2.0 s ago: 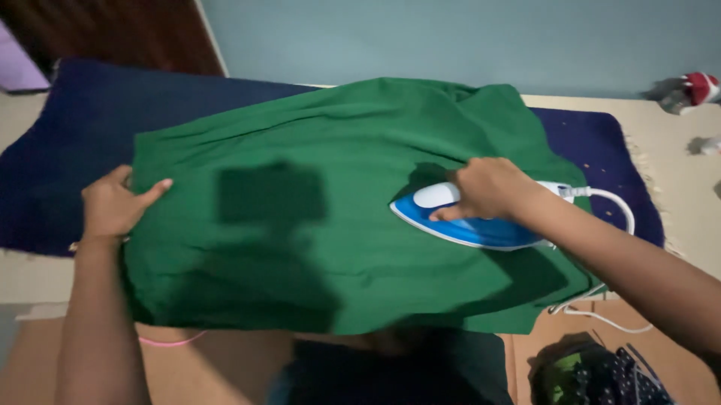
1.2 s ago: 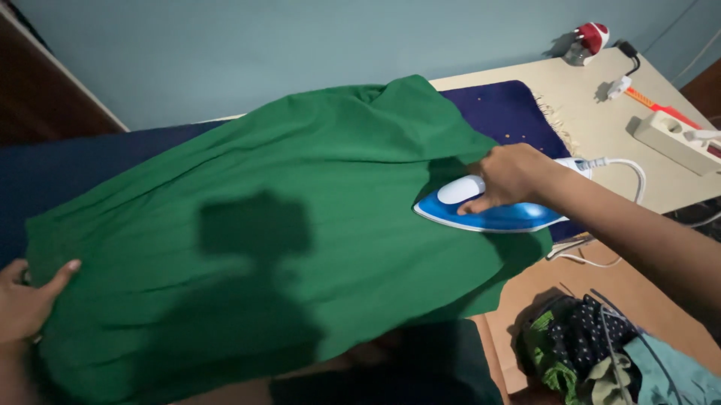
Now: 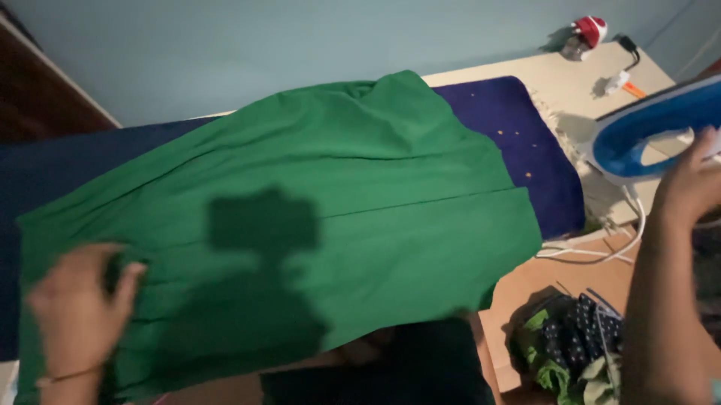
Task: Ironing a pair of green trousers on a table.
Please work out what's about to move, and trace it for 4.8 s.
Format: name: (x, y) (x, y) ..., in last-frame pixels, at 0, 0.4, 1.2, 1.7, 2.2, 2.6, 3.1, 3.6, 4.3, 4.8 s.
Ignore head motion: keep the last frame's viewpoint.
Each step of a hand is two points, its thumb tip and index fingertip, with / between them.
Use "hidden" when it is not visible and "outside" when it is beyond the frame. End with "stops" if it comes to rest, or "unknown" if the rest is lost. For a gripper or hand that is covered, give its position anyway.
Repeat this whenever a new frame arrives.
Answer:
green trousers: (287, 231) (298, 233) (301, 232) (285, 243) (279, 240) (279, 245) (277, 241) (275, 236) (266, 232) (282, 240)
blue and white iron: (659, 133) (593, 153) stops
left hand: (131, 274)/(106, 266) (58, 283)/(33, 297) (19, 276)/(34, 275) (33, 289)/(25, 263) (43, 283)/(36, 273) (170, 251)/(171, 239) (130, 231)/(111, 216) (45, 228)/(26, 227) (122, 249)/(109, 227) (108, 261)/(104, 253)
right hand: (696, 151)/(698, 153) (516, 186)/(529, 194) (505, 151)/(506, 161) (507, 176)/(502, 152) (495, 179)/(495, 179) (496, 177)/(501, 178) (417, 86)/(429, 95) (467, 40)/(461, 57) (453, 132)/(445, 118) (474, 169)/(468, 165)

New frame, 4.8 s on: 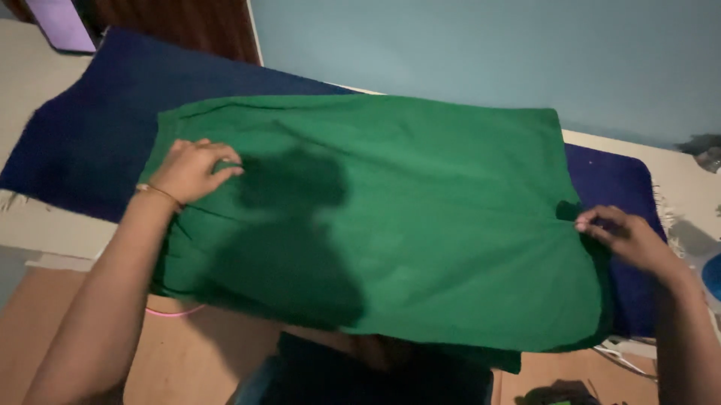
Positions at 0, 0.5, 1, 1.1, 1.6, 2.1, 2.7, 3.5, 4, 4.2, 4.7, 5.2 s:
green trousers: (383, 219) (373, 215) (371, 213) (372, 212) (379, 206) (369, 204) (384, 200) (369, 212) (385, 220) stops
left hand: (237, 174)/(236, 167) (304, 148)/(310, 132) (312, 154)/(301, 136) (312, 148)/(307, 133) (307, 129)/(311, 109) (352, 139)/(347, 121) (424, 203)/(421, 198) (375, 196)/(370, 183) (238, 153)/(235, 157) (201, 145)/(177, 137) (199, 126)/(140, 84) (266, 126)/(265, 110)
right hand: (586, 232)/(579, 226) (592, 194)/(587, 187) (569, 187)/(568, 184) (573, 181)/(574, 177) (581, 165)/(592, 162) (570, 163)/(575, 160) (591, 242)/(584, 232) (561, 232)/(559, 223) (559, 223)/(570, 220) (555, 227)/(572, 223) (557, 231)/(573, 227) (563, 231)/(580, 225)

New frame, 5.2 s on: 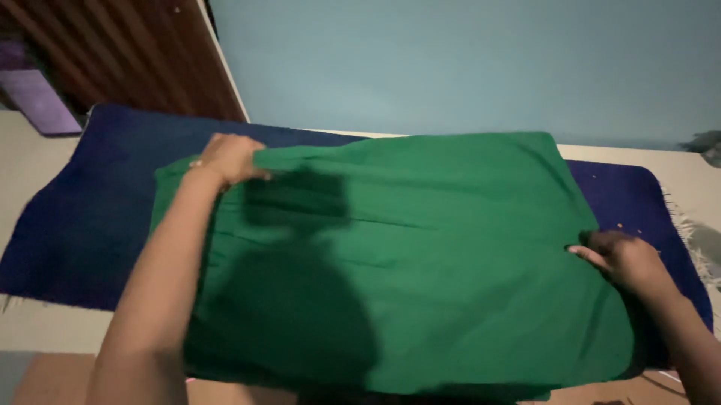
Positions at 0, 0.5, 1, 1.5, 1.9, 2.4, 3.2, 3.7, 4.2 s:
green trousers: (394, 264) (383, 264) (374, 267) (370, 266) (373, 257) (367, 255) (368, 249) (364, 249) (374, 242)
left hand: (266, 182)/(263, 166) (282, 224)/(279, 208) (276, 227)/(273, 216) (291, 230)/(286, 218) (416, 247)/(414, 229) (447, 244)/(443, 233) (490, 243)/(488, 237) (503, 249)/(504, 243) (516, 237)/(509, 236)
right hand: (573, 253)/(590, 244) (614, 266)/(609, 254) (604, 240)/(614, 227) (623, 234)/(621, 229) (614, 243)/(610, 244) (605, 245)/(602, 234) (621, 242)/(617, 238) (594, 227)/(588, 211) (612, 247)/(618, 224)

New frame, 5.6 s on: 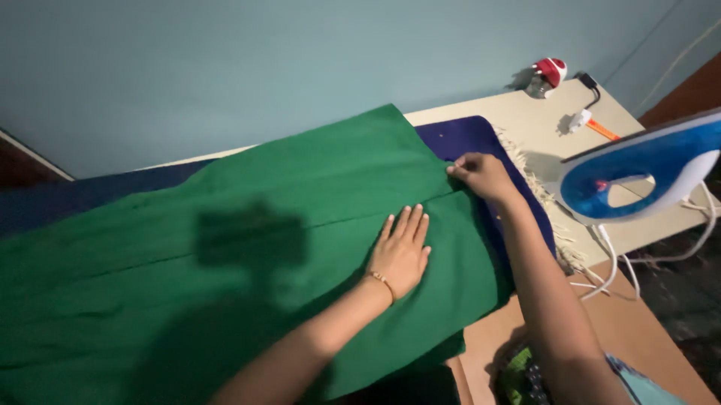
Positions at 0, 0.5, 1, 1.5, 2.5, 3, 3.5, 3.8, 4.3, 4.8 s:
green trousers: (250, 270) (252, 291) (252, 291) (252, 291) (252, 297) (249, 299) (249, 297) (247, 303) (257, 296) (262, 297)
blue and white iron: (636, 173) (636, 173) (567, 201) (518, 177) (225, 290) (195, 289) (350, 244) (427, 230) (338, 249) (130, 307)
left hand: (427, 250)/(423, 215) (425, 253)/(419, 219) (287, 297)/(277, 259) (188, 311)/(189, 280) (4, 301)/outside outside outside (4, 302)/outside outside outside
right hand: (449, 174)/(457, 173) (433, 225)/(425, 194) (475, 220)/(469, 181) (460, 179)/(468, 139) (206, 297)/(214, 252) (173, 294)/(196, 239) (323, 253)/(337, 211) (406, 240)/(408, 195) (320, 259)/(319, 213) (110, 320)/(133, 269)

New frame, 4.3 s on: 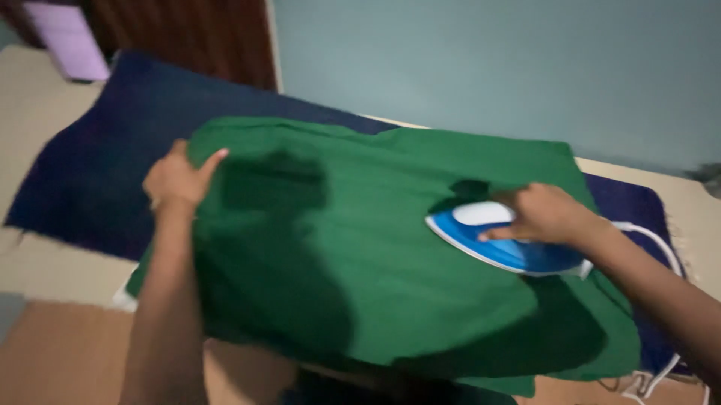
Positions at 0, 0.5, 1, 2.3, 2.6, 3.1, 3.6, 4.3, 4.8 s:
green trousers: (389, 247) (400, 250) (400, 242) hidden (403, 223) (425, 207) (429, 204) (413, 215) (413, 215)
blue and white iron: (509, 240) (347, 202) (428, 213) outside outside outside outside outside (670, 263)
right hand: (485, 241)/(490, 204) (318, 205)/(338, 176) (400, 216)/(419, 185) outside outside (621, 251)/(616, 243) (618, 245)/(629, 242) outside (634, 254)/(650, 242)

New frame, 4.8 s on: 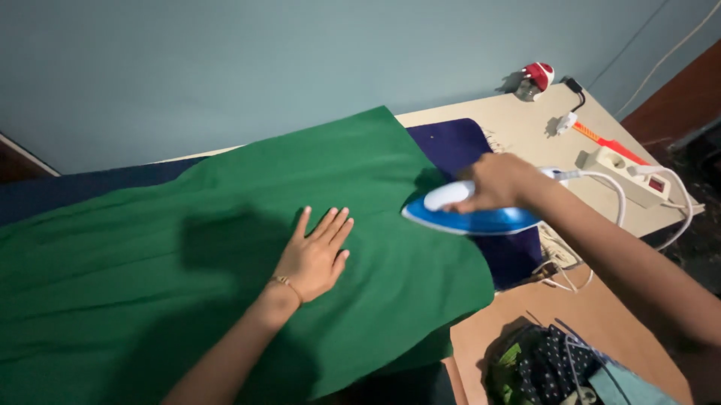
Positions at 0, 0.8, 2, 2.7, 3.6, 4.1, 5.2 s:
green trousers: (242, 270) (242, 270) (242, 270) (279, 283) (246, 307) (244, 299) (223, 302)
blue and white iron: (479, 208) (471, 203) (646, 164) (563, 209) stops
left hand: (347, 254)/(350, 221) (338, 255)/(343, 227) (411, 235)/(413, 198) outside outside outside (71, 296)/(82, 286)
right hand: (451, 212)/(464, 191) (442, 200)/(455, 179) (677, 143)/(662, 168) (570, 236)/(572, 241) (480, 228)/(494, 227) (441, 206)/(451, 203) (438, 200)/(426, 197)

